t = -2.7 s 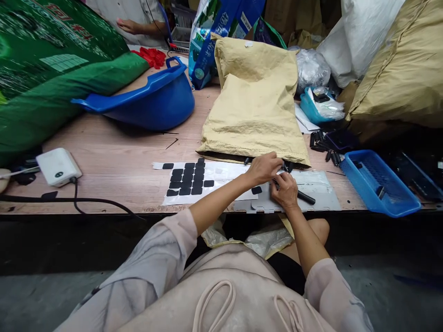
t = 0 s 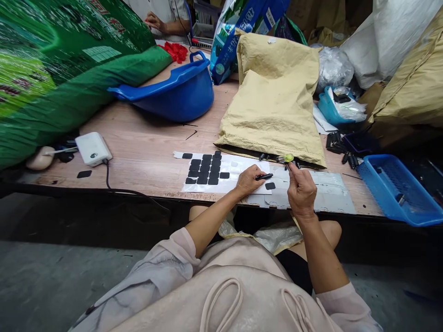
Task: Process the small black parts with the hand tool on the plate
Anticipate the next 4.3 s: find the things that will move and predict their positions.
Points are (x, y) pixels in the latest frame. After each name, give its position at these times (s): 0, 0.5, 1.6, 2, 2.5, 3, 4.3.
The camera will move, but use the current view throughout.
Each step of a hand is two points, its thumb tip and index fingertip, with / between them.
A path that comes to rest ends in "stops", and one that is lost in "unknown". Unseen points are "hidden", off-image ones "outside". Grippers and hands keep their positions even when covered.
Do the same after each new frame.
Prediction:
small mallet with yellow tip and black handle: (289, 167) (292, 172) (288, 175) (281, 177) (274, 179) (284, 177) (283, 176)
left hand: (263, 181)/(267, 175) (263, 179)/(266, 175) (263, 179)/(265, 175) (263, 178)/(266, 175) (263, 179)/(265, 176) (263, 179)/(264, 176) (262, 159)/(259, 157)
right hand: (290, 176)/(285, 164) (295, 177)/(290, 168) (290, 176)/(286, 170) (283, 180)/(279, 172) (277, 182)/(272, 176) (286, 177)/(282, 173) (285, 178)/(282, 175)

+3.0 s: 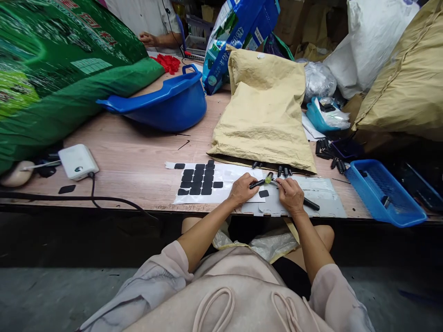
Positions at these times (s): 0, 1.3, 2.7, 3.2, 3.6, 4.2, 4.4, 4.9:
small black cylindrical part: hidden (254, 163) (255, 182) (256, 180) (255, 173) (265, 229) hidden hidden
left hand: (257, 186)/(258, 183) (256, 166)/(253, 164) (255, 186)/(255, 183) (254, 183)/(255, 181) (249, 177)/(251, 182) (260, 230)/(262, 227) (252, 240)/(255, 236) (253, 166)/(257, 160)
right hand: (279, 184)/(275, 179) (278, 184)/(275, 181) (271, 187)/(266, 181) (281, 182)/(277, 178) (277, 185)/(274, 181) stops

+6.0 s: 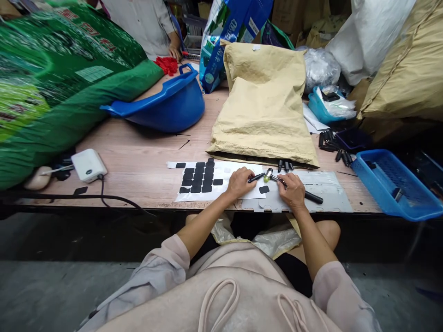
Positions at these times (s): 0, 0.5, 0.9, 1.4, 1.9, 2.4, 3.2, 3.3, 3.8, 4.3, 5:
small black cylindrical part: hidden hidden hidden hidden hidden hidden (278, 162) (274, 162) (258, 178) stops
left hand: (253, 181)/(253, 178) (257, 181)/(256, 178) (258, 181)/(257, 178) (256, 181)/(256, 178) (255, 180)/(254, 177) (257, 234)/(259, 230) (277, 165)/(275, 166) (272, 167)/(270, 167) (257, 182)/(257, 179) (258, 182)/(258, 179) (259, 178)/(258, 180)

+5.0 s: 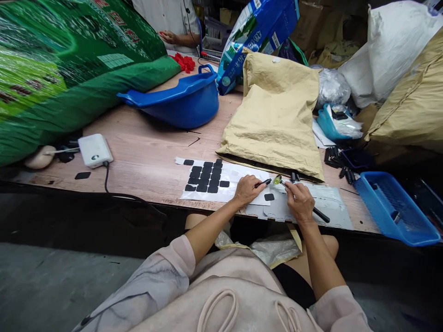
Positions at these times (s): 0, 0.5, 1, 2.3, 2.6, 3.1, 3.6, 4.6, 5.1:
left hand: (264, 185)/(263, 187) (262, 183)/(260, 187) (266, 243)/(264, 241) (285, 140)/(289, 138) (286, 144)/(289, 143) (272, 148)/(276, 147) (260, 156)/(255, 144) (252, 154)/(245, 149) (249, 151)/(241, 151)

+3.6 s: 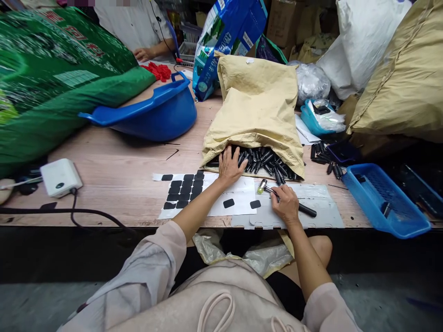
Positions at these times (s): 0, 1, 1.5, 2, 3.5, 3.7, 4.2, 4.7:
pile of black cylindrical parts: (262, 161) (261, 167) (261, 169) (263, 176) (258, 180) (258, 180) (258, 181) (251, 178)
left hand: (244, 160)/(238, 148) (235, 160)/(228, 154) (232, 157)/(225, 157) (235, 167)/(232, 170) (250, 172)/(255, 169) (249, 174)/(253, 172) (243, 181)/(254, 181) (246, 186)/(249, 185)

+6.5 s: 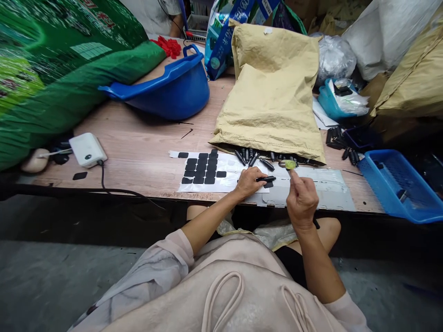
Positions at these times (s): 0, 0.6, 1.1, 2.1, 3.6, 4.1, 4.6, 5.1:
small mallet with yellow tip and black handle: (291, 172) (280, 182) (283, 182) (291, 184) (296, 182) (284, 180) (279, 181) (296, 179)
left hand: (264, 182)/(268, 177) (265, 182)/(269, 178) (264, 180)/(268, 180) (266, 180)/(267, 177) (270, 181)/(269, 176) (268, 180)/(268, 178) (269, 181)/(268, 178) (266, 172)/(262, 181)
right hand: (292, 184)/(286, 171) (286, 189)/(278, 178) (287, 189)/(280, 180) (293, 189)/(289, 180) (298, 188)/(295, 179) (288, 186)/(282, 177) (282, 186)/(277, 178) (299, 181)/(296, 176)

